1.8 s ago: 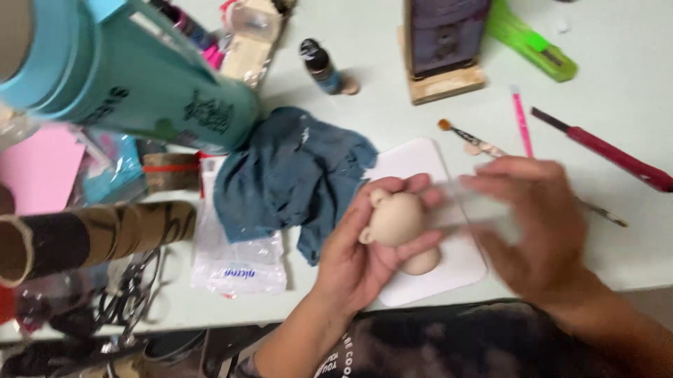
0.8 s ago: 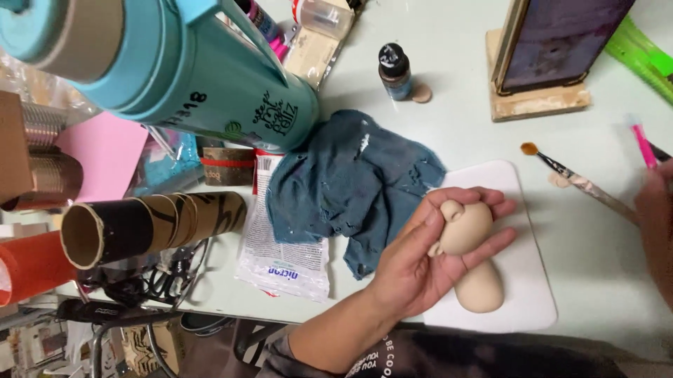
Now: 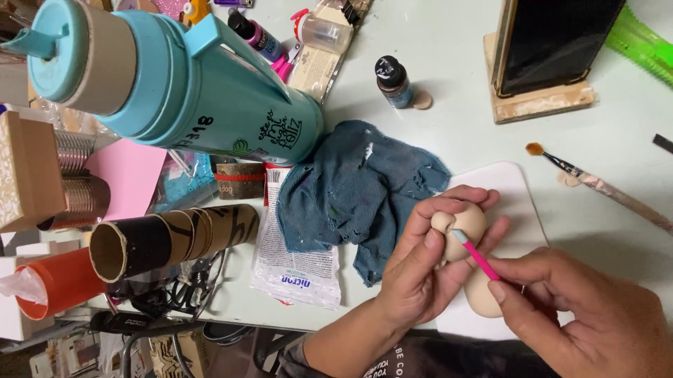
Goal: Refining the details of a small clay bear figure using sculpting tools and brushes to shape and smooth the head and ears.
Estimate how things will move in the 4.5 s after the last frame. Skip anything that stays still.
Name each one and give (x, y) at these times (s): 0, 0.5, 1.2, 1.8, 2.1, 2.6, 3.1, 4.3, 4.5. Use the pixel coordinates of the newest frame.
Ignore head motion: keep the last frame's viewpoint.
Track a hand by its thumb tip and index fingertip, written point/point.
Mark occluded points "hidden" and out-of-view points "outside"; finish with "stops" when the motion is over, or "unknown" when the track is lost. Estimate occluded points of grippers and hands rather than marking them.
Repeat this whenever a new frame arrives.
beige clay bear head: (462, 229) (466, 225) (470, 229) (474, 237) (479, 242) (485, 252) (483, 250) (490, 260) (492, 261)
pink silicone-tipped sculpting tool: (490, 272) (493, 279) (512, 266) (526, 264) (535, 267) (554, 277) (619, 257) (553, 288) (570, 282)
left hand: (439, 235)/(462, 216) (447, 239)/(469, 217) (446, 236)/(469, 218) (451, 234)/(481, 219) (457, 234)/(488, 221) (466, 240)/(502, 227) (466, 239)/(500, 226) (476, 254)/(511, 239) (477, 254)/(515, 240)
right hand: (499, 292)/(493, 274) (496, 296)/(494, 291) (507, 275)/(510, 272) (529, 291)/(515, 261) (544, 297)/(521, 267) (575, 303)/(536, 275) (612, 276)/(593, 238) (566, 293)/(559, 263) (590, 287)/(574, 261)

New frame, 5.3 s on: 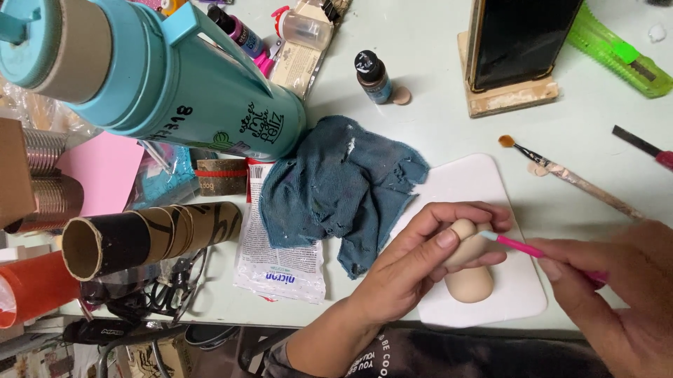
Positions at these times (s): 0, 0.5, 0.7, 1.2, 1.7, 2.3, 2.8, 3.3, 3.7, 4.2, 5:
beige clay bear head: (467, 243) (466, 243) (472, 258) (473, 264) (478, 265) (473, 259) (448, 249) (454, 253) (457, 255) (450, 254) (432, 207)
pink silicone-tipped sculpting tool: (540, 254) (599, 246) (551, 190) (523, 186) (548, 192) (572, 190) (611, 245) (608, 242) (605, 240) (601, 238) (496, 318)
left hand: (455, 237)/(487, 221) (449, 231)/(484, 221) (444, 221)/(489, 233) (441, 224)/(490, 245) (467, 287)/(493, 237) (476, 294)/(498, 238) (464, 279)/(468, 234) (470, 289)/(476, 241) (470, 289)/(483, 240) (473, 292)/(473, 236) (451, 219)/(440, 185)
right hand: (554, 265)/(534, 242) (598, 256)/(585, 230) (582, 217)/(549, 202) (508, 242)/(500, 197) (510, 241)/(515, 201) (540, 250)/(536, 199) (669, 276)/(617, 264) (531, 241)/(512, 215) (500, 249)/(496, 237) (625, 212)/(546, 212) (475, 310)/(463, 295)

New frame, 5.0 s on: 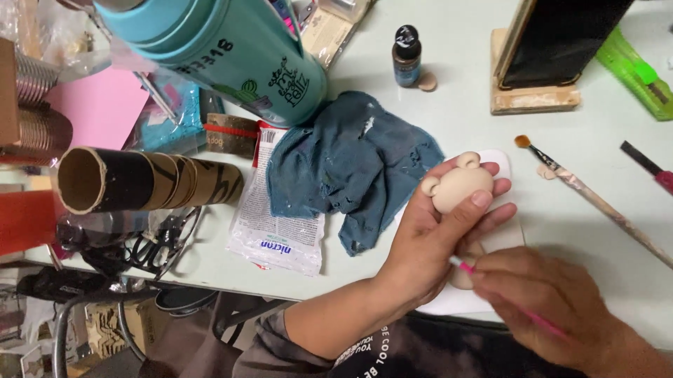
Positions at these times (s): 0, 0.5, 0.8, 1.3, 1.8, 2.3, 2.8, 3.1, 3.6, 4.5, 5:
beige clay bear head: (460, 187) (445, 201) (391, 209) (307, 239) (314, 242) (320, 245) (319, 243) (317, 248) (316, 254) (296, 255) (312, 246)
pink silicone-tipped sculpting tool: (507, 298) (577, 253) (545, 169) (382, 231) (387, 235) (396, 230) (395, 226) (405, 232) (375, 245) (387, 216) (377, 225)
left hand: (479, 199)/(469, 167) (470, 216)/(460, 174) (411, 224)/(397, 187) (319, 242)/(307, 219) (326, 246)/(313, 220) (331, 251)/(323, 225) (332, 249)/(322, 222) (330, 255)/(319, 228) (327, 262)/(322, 233) (305, 262)/(301, 236) (323, 251)/(313, 231)
right hand: (485, 290)/(477, 274) (546, 237)/(510, 236) (512, 172)/(496, 199) (363, 230)/(360, 225) (371, 239)/(373, 233) (378, 239)/(382, 233) (379, 233)/(389, 233) (383, 227)/(383, 240) (359, 244)/(362, 239) (374, 221)/(380, 226) (407, 209)/(384, 216)

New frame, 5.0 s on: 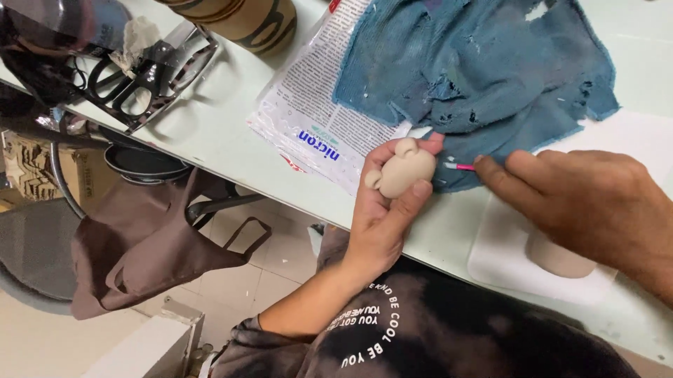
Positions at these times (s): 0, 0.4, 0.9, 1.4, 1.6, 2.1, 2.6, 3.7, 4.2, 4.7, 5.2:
beige clay bear head: (405, 171) (405, 171) (406, 170) (407, 170) (406, 170) (429, 189) (435, 195) (439, 198) (442, 194) (529, 237) (638, 305)
pink silicone-tipped sculpting tool: (471, 168) (484, 166) (501, 160) (508, 148) (547, 134) (509, 206) (503, 203) (490, 211) (572, 214) (654, 168) outside
left hand: (425, 184)/(411, 149) (424, 183)/(409, 148) (426, 182)/(409, 146) (430, 185)/(413, 144) (430, 185)/(414, 143) (454, 208)/(441, 162) (467, 215)/(451, 164) (466, 208)/(452, 165) (470, 218)/(449, 162) (537, 280)/(535, 199) (652, 370)/(649, 257)
right hand: (530, 161)/(491, 159) (525, 151)/(510, 153) (548, 153)/(529, 148) (520, 163)/(564, 179) (557, 140)/(595, 164) (517, 222)/(514, 196) (516, 204)/(519, 198) (503, 213)/(510, 211) (581, 234)/(556, 225) (604, 242)/(592, 185) outside

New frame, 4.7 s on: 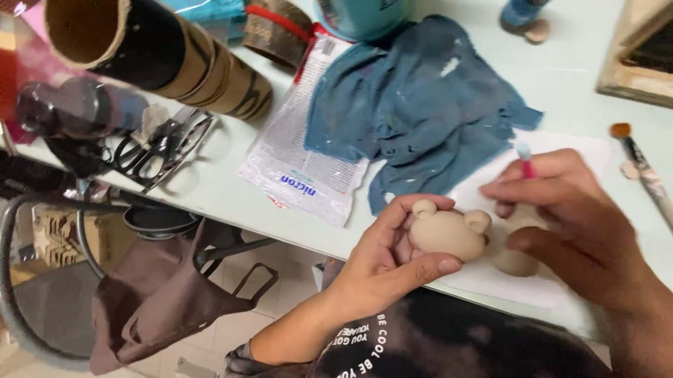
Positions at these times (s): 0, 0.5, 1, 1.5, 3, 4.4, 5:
beige clay bear head: (447, 234) (551, 283) (578, 289) (594, 289) (622, 252) (559, 171) (543, 179)
pink silicone-tipped sculpting tool: (528, 170) (584, 218) (613, 217) (627, 217) (668, 208) (610, 174) (574, 178)
left hand: (454, 266)/(450, 205) (539, 323)/(529, 236) (571, 333)/(553, 254) (590, 339)/(573, 244) (596, 272)/(598, 221) (521, 194)/(528, 160) (510, 207)/(538, 161)
right hand: (510, 232)/(492, 189) (573, 286)/(564, 264) (613, 255)/(578, 254) (606, 267)/(586, 253) (588, 272)/(618, 198) (567, 212)/(578, 173) (539, 222)/(544, 176)

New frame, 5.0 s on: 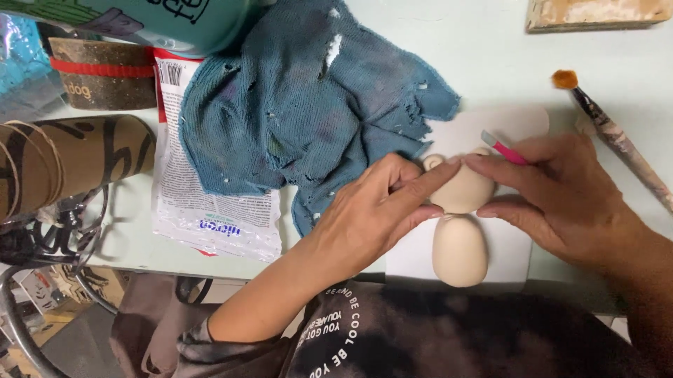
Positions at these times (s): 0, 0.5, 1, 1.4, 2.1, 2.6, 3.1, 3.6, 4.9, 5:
beige clay bear head: (461, 185) (459, 190) (457, 190) (454, 187) (454, 190) stops
pink silicone-tipped sculpting tool: (513, 155) (507, 161) (503, 166) (535, 159) (524, 161) (509, 166) (608, 125) (545, 196) (493, 206) (492, 206)
left hand: (437, 215)/(450, 165) (434, 211)/(449, 169) (428, 213)/(445, 174) (411, 218)/(412, 194) (417, 208)/(423, 199) (431, 217)/(405, 206) (397, 191)/(395, 175) (375, 171)/(408, 154) (385, 174)/(408, 155) (384, 173)/(409, 155)
right hand: (482, 212)/(477, 161) (480, 213)/(476, 163) (480, 212)/(475, 169) (497, 217)/(496, 167) (484, 213)/(483, 166) (475, 221)/(467, 171) (571, 153)/(560, 154) (542, 205)/(529, 190) (488, 211)/(485, 201) (488, 210)/(486, 201)

